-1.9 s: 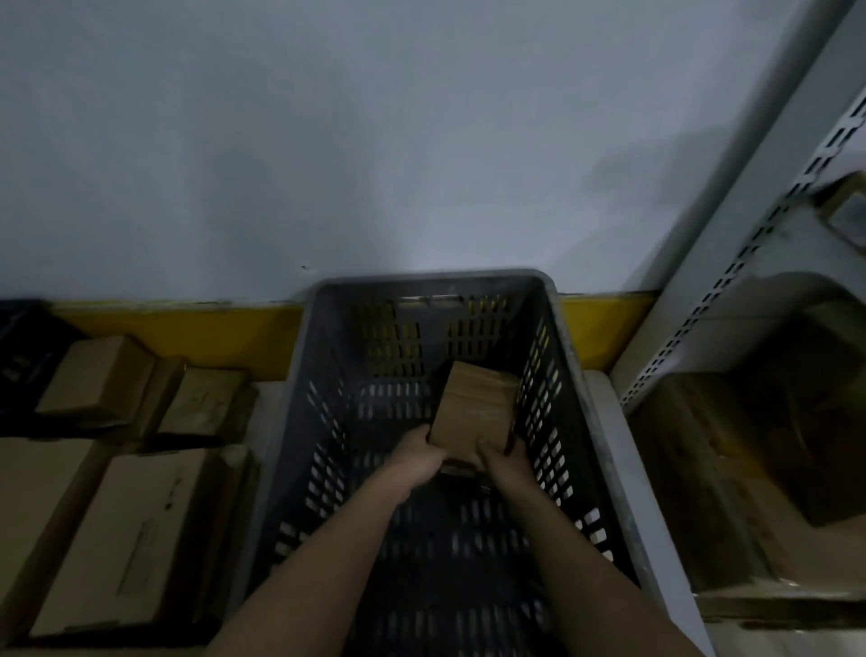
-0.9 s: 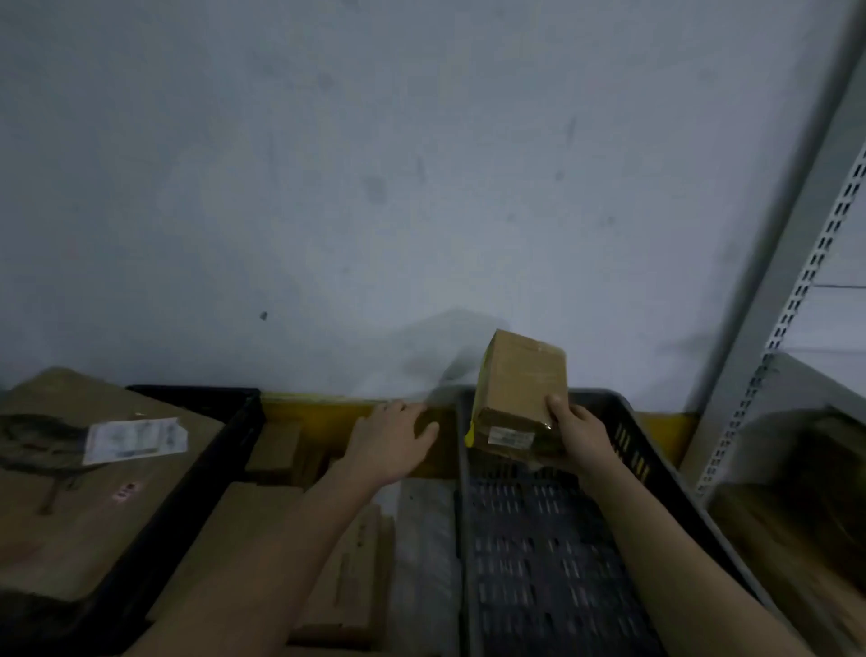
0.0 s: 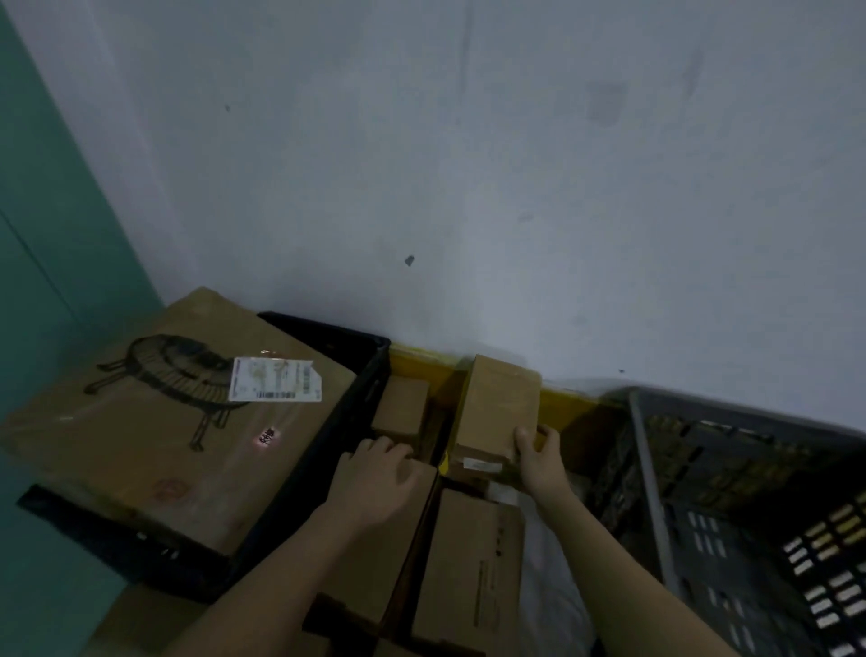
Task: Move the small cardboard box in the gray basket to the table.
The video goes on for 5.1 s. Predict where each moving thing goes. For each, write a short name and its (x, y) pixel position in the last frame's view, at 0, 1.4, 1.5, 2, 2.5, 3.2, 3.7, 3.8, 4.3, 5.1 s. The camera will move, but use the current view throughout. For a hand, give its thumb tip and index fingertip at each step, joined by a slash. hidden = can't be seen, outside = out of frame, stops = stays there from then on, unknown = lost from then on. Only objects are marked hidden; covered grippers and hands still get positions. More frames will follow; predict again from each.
small taped cardboard box: (495, 417) (482, 441) stops
large yellow-taped box with red characters: hidden outside outside outside outside outside (220, 631) (258, 604) (347, 516) (379, 529)
left hand: (416, 463)/(412, 446) (403, 466)/(406, 440) (382, 475)/(389, 444) (72, 618)/(86, 578) outside outside outside outside outside/(134, 509) (90, 633)/(220, 561)
right hand: (521, 425)/(539, 424) (488, 445)/(486, 466) (473, 456)/(473, 477) outside/(279, 640) outside outside outside outside outside/(499, 600) outside/(516, 617)

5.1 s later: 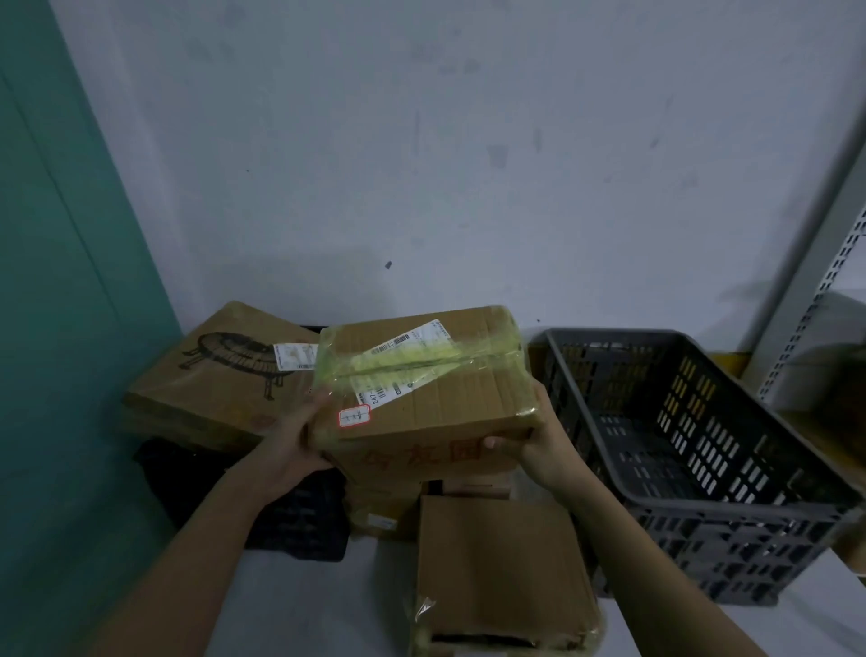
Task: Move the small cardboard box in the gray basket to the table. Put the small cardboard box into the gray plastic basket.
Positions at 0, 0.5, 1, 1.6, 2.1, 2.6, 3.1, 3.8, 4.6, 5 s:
large yellow-taped box with red characters: (424, 390) (434, 376) (411, 375) (531, 320) (691, 330) (711, 373) (689, 462) (669, 490) (667, 487) (694, 473)
left hand: (337, 380)/(359, 386) (370, 416)/(357, 392) (341, 405)/(330, 371) (460, 338)/(443, 294) (647, 330)/(612, 297) (665, 364)/(645, 342) (665, 458)/(630, 413) (596, 423)/(575, 382) (606, 414)/(568, 381) (589, 388)/(565, 387)
right hand: (488, 448)/(508, 380) (491, 420)/(495, 391) (489, 382)/(512, 371) (594, 338)/(630, 301) (746, 341)/(771, 314) (758, 356)/(773, 343) (705, 439)/(701, 419) (687, 442)/(686, 447) (683, 435)/(676, 439) (657, 389)/(660, 401)

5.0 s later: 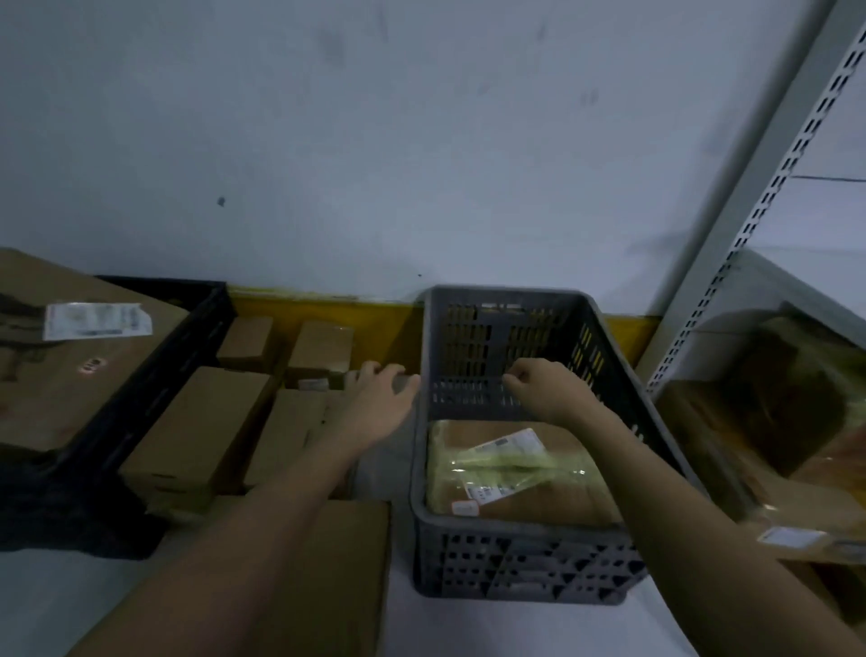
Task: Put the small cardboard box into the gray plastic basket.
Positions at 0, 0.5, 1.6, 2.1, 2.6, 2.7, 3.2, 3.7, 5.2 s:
taped cardboard box with two white labels: (311, 580) (311, 580) (270, 629) (252, 634) (218, 634) (216, 626) (217, 537) (216, 414) (521, 331)
left hand: (416, 371)/(403, 365) (265, 443)/(257, 456) (160, 582)/(150, 593) (138, 600)/(142, 551) (113, 548)/(127, 520) (111, 538)/(124, 506) outside (136, 456)/(93, 391) (435, 372)/(414, 338)
right hand: (502, 372)/(509, 385) (336, 429)/(352, 451) (342, 609)/(359, 584) (365, 548)/(368, 597) (232, 597)/(282, 562) (234, 616)/(283, 564) (261, 547)/(287, 561) (265, 456)/(275, 444) (555, 309)/(570, 313)

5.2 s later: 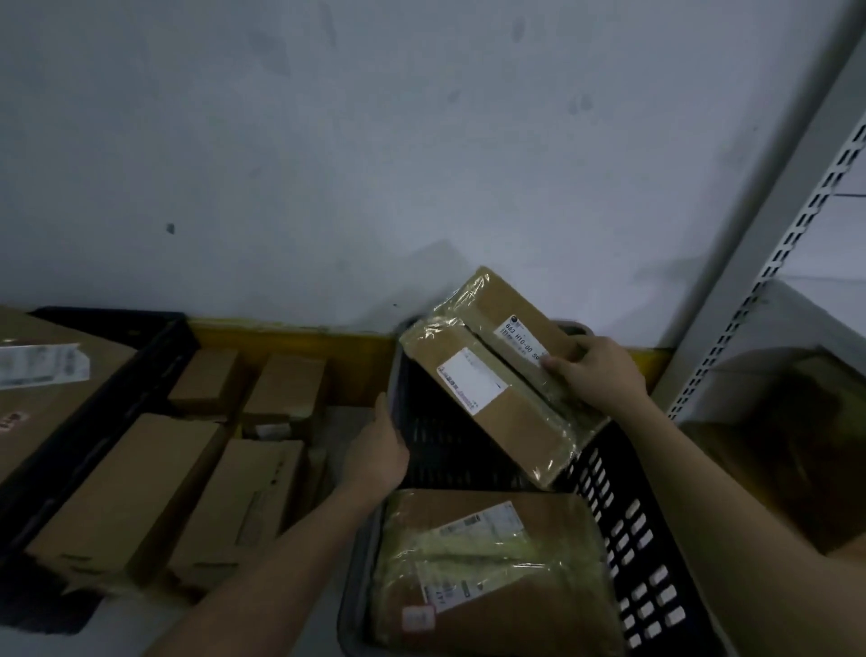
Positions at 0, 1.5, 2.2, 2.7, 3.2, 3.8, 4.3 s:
taped cardboard box with two white labels: (503, 375) (496, 418) (483, 418) (453, 420) stops
left hand: (398, 429)/(376, 386) (394, 426)/(377, 386) (395, 427)/(376, 388) (395, 427)/(374, 387) (392, 429)/(375, 386) (394, 428)/(374, 384) (380, 397)/(364, 385)
right hand: (538, 356)/(557, 361) (512, 387)/(521, 382) (511, 416)/(533, 426) (479, 423)/(496, 426) (484, 426)/(486, 442) (487, 421)/(504, 426) (452, 389)/(466, 395)

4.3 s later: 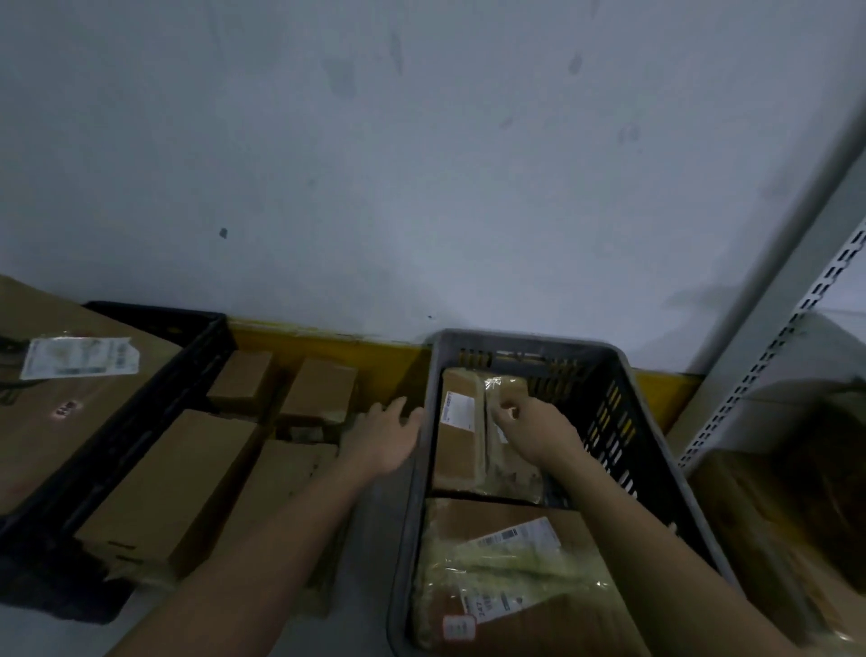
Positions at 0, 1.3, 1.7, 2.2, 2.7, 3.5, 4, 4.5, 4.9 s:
slim printed cardboard box with shipping label: (277, 490) (248, 510) (271, 501) (246, 380) (229, 381) (239, 371) (372, 346) (555, 391) (573, 425)
left hand: (421, 406)/(402, 394) (218, 501)/(231, 471) (243, 535)/(255, 487) (256, 407)/(250, 375) (188, 389)/(229, 382) (208, 385)/(221, 368) (347, 359)/(332, 333) (537, 427)/(513, 383) (505, 447)/(507, 426)
right hand: (491, 402)/(502, 409) (304, 477)/(329, 475) (293, 512)/(296, 497) (241, 432)/(279, 381) (272, 393)/(278, 400) (249, 398)/(285, 387) (395, 375)/(411, 368) (590, 410)/(601, 410) (604, 435)/(616, 434)

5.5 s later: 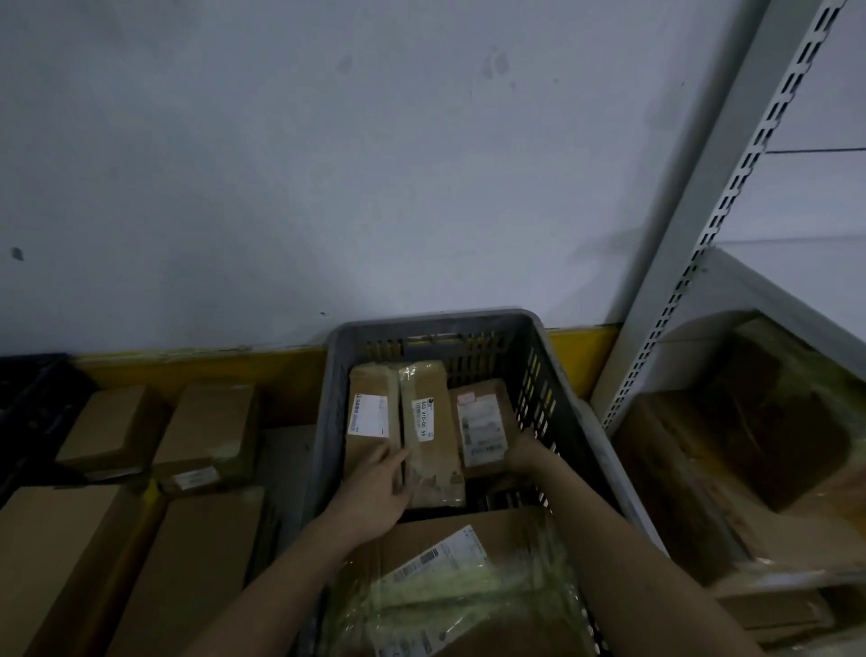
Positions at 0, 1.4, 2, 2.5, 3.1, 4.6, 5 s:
plain medium cardboard box: (192, 569) (192, 569) (192, 569) (192, 569) (192, 583) (209, 558) (169, 458)
left hand: (415, 480)/(414, 437) (423, 444)/(415, 423) (182, 457)/(180, 445) (112, 588)/(119, 558) outside/(118, 602) (139, 598)/(128, 563) outside/(58, 472)
right hand: (504, 457)/(521, 437) (475, 425)/(481, 440) (255, 429)/(278, 434) (157, 521)/(175, 498) (199, 640)/(233, 617) (234, 578)/(251, 570) (208, 521)/(215, 513)

